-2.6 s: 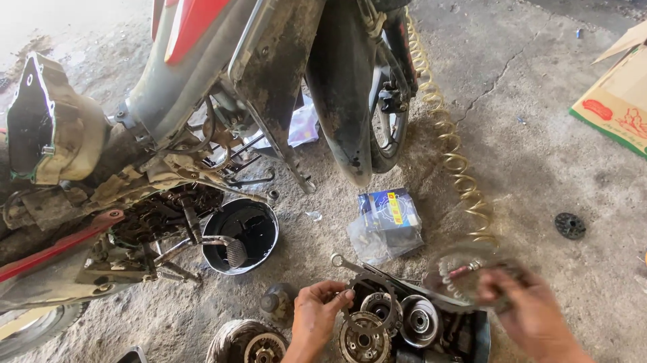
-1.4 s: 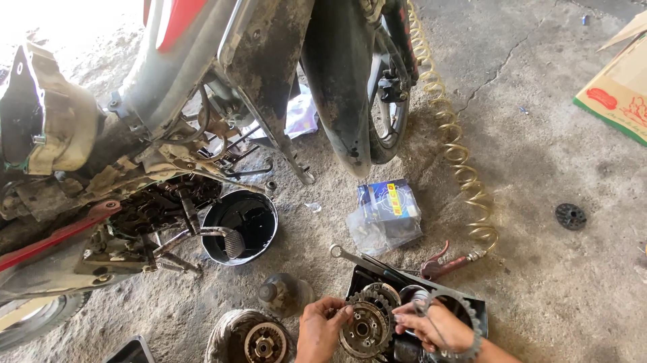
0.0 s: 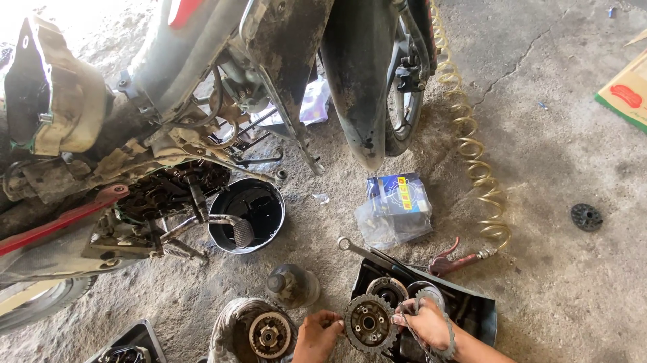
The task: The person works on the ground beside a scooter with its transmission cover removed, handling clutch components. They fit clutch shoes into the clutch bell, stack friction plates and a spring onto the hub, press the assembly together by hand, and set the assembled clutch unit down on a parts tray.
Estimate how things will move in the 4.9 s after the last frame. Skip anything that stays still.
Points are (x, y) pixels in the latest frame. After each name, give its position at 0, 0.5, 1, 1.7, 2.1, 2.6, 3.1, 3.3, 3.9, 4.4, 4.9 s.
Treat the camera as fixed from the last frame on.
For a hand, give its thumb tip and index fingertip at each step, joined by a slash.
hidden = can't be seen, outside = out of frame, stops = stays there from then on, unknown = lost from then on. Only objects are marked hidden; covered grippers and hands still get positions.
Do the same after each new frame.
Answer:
toothed friction plate: (430, 328) (425, 329) (403, 334) (451, 325) (452, 331) (462, 318) (470, 317) (451, 320) (459, 321) (440, 328) (442, 334)
toothed friction plate: (430, 328) (425, 329) (403, 334) (451, 325) (455, 331) (464, 318) (470, 317) (451, 320) (459, 321) (440, 328) (442, 334)
smooth steel clutch ring: hidden hidden hidden hidden (377, 321) (388, 304) (394, 319) (388, 324) (387, 312) (384, 318) (386, 323)
smooth steel clutch ring: hidden hidden hidden hidden (375, 320) (385, 304) (400, 316) (393, 323) (388, 310) (384, 317) (364, 280)
left hand: (339, 323)/(337, 321) (341, 322)/(338, 324) (343, 323)/(337, 323) (334, 326)/(333, 317) (356, 306)/(368, 292) (361, 295)/(370, 281) (376, 308)/(385, 302) (366, 313)/(371, 307) (358, 298)/(363, 292) (357, 306)/(363, 301) (346, 287)/(346, 273)
right hand: (393, 316)/(397, 316) (396, 320)/(402, 324) (392, 320)/(401, 321) (405, 303)/(400, 314) (398, 311)/(388, 316) (406, 294)/(399, 292) (418, 298)/(421, 299) (411, 309)/(416, 312) (413, 297)/(412, 299) (404, 308)/(408, 313) (404, 313)/(410, 316)

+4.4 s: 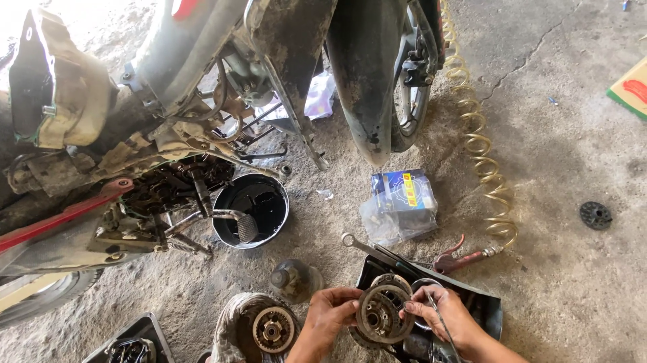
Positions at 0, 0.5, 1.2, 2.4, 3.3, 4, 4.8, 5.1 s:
toothed friction plate: (443, 325) (444, 331) (415, 330) (421, 328) (401, 304) (387, 304) (373, 318) (373, 318)
toothed friction plate: (443, 325) (445, 331) (416, 330) (421, 328) (429, 328) (458, 323) (426, 329) (424, 328)
smooth steel clutch ring: (386, 314) (389, 319) (371, 318) (372, 320) (372, 320) (372, 320) hidden hidden
smooth steel clutch ring: (386, 314) (366, 275) (367, 278) (364, 276) (359, 316) hidden hidden hidden
left hand: (359, 302)/(365, 297) (348, 283)/(349, 268) (343, 281)/(345, 268) (342, 281)/(345, 267) (381, 306)/(382, 301) (366, 292)/(363, 290) (346, 287)/(349, 279) (350, 294)/(350, 283)
right hand: (407, 305)/(410, 310) (407, 310)/(413, 312) (389, 315)/(397, 314) (400, 308)/(400, 307) (403, 289)/(403, 292) (413, 296)/(402, 303) (393, 308)/(396, 317) (392, 309)/(395, 316)

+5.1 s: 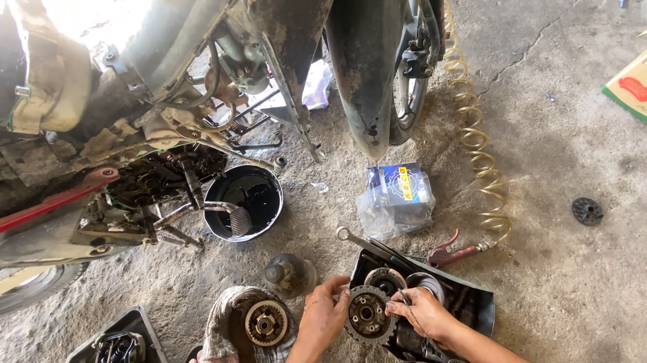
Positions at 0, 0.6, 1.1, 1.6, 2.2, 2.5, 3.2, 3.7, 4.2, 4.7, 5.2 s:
toothed friction plate: (420, 325) (413, 324) (407, 328) (407, 331) (444, 317) (429, 323) (406, 324) (375, 307) (368, 312) stops
left hand: (346, 290)/(346, 279) (338, 300)/(341, 289) (343, 305)/(342, 292) (343, 307)/(342, 300) (353, 285)/(361, 282) (341, 292)/(343, 287) (333, 295)/(333, 286) (353, 292)/(352, 291) (342, 297)/(344, 291) (342, 299)/(341, 295) (341, 304)/(341, 297)
right hand: (388, 305)/(391, 312) (388, 304)/(392, 308) (390, 309)/(399, 305) (392, 309)/(400, 308) (393, 297)/(388, 303) (387, 306)/(389, 311) (391, 301)/(399, 302) (387, 295)/(389, 289) (385, 304)/(391, 301) stops

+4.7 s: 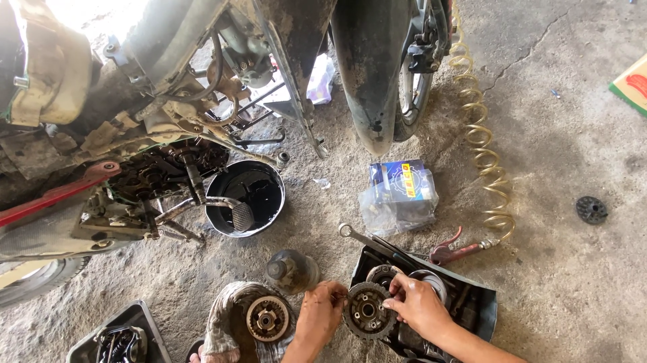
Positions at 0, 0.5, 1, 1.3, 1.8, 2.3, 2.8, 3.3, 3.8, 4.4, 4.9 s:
splined clutch hub: (267, 319) (267, 319) (267, 319) (267, 319) (267, 319) (267, 319) (267, 319) (267, 319) (267, 319) (267, 319) (282, 320)
left hand: (344, 296)/(343, 292) (343, 301)/(343, 294) (330, 326)/(326, 329) (260, 335)/(280, 305) (271, 336)/(267, 305) (265, 319)/(263, 309) (373, 328)/(370, 321) (363, 321)/(368, 307) (361, 326)/(363, 322) (366, 323)/(364, 316) (285, 348)/(274, 295)
right hand: (383, 303)/(393, 295) (390, 303)/(394, 298) (399, 295)/(402, 296) (407, 299)/(409, 302) (407, 298)/(409, 301) (408, 299)/(409, 303) (405, 296)/(407, 299) (407, 297)/(409, 299) stops

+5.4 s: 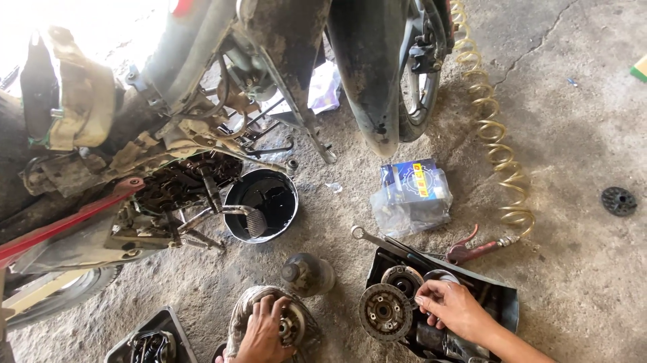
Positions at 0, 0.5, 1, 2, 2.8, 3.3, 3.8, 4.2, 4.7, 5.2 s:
clutch basket with ring gear: (385, 312) (385, 312) (385, 312) (371, 316) (373, 314) (367, 315) (365, 335) (375, 325) (367, 332) (368, 323)
splined clutch hub: (289, 323) (371, 346) (385, 309) (371, 307) (373, 306) (372, 320) (363, 362) (367, 348) outside (349, 359)
left hand: (292, 354)/(283, 298) (376, 359)/(367, 322) (395, 351)/(375, 280) (349, 314)/(353, 301) (359, 313)/(354, 303) (337, 288)/(367, 258) (320, 304)/(357, 261) (325, 315)/(346, 258) (314, 306)/(351, 248) (310, 320)/(342, 245)
right hand: (418, 300)/(420, 304) (398, 356)/(380, 314) (387, 343)/(386, 272) (388, 344)/(362, 287) (382, 350)/(360, 286) outside/(361, 259) outside/(352, 294) (372, 349)/(383, 264) outside/(367, 273) (371, 359)/(374, 258)

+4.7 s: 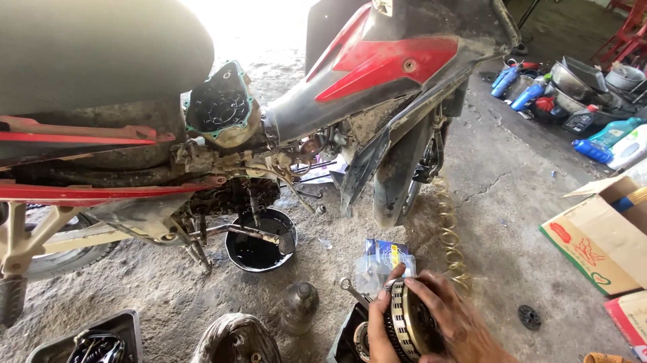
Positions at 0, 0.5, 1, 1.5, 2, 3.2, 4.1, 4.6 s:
clutch basket with ring gear: (406, 321) (405, 316) (406, 313) (410, 312) (416, 313) (393, 311) (396, 315) (401, 308)
splined clutch hub: (421, 319) (418, 314) (415, 313) (426, 313) hidden (397, 312) (399, 315) (414, 308)
left hand: (380, 293)/(399, 265) (382, 299)/(394, 262) (372, 292)/(404, 258) (381, 286)/(404, 256) (399, 306)/(420, 264) (354, 289)/(390, 259) (362, 283)/(404, 262) (367, 289)/(388, 258)
right hand: (422, 355)/(415, 279) (412, 334)/(419, 271) (395, 344)/(412, 278) (420, 346)/(430, 275) (430, 331)/(442, 285) (391, 353)/(405, 276) (406, 342)/(412, 286) (410, 345)/(425, 270)

